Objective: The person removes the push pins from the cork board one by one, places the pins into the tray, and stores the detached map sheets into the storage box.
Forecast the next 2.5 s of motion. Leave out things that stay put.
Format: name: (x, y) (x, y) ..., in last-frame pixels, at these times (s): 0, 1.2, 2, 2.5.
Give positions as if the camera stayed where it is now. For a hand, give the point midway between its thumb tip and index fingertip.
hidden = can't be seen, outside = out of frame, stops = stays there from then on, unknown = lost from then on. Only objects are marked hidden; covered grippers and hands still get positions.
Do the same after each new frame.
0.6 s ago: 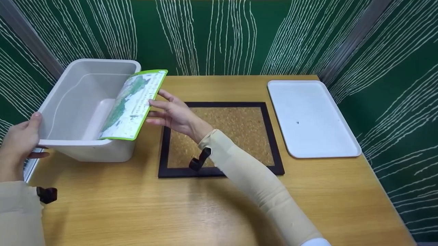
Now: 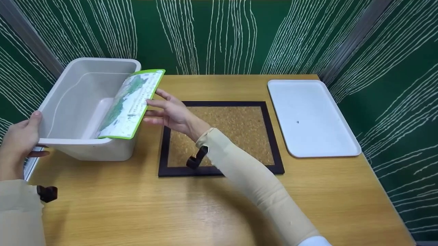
left hand: (48, 116) (49, 116) (42, 116) (60, 94)
right hand: (156, 94) (156, 98) (185, 99) (206, 98)

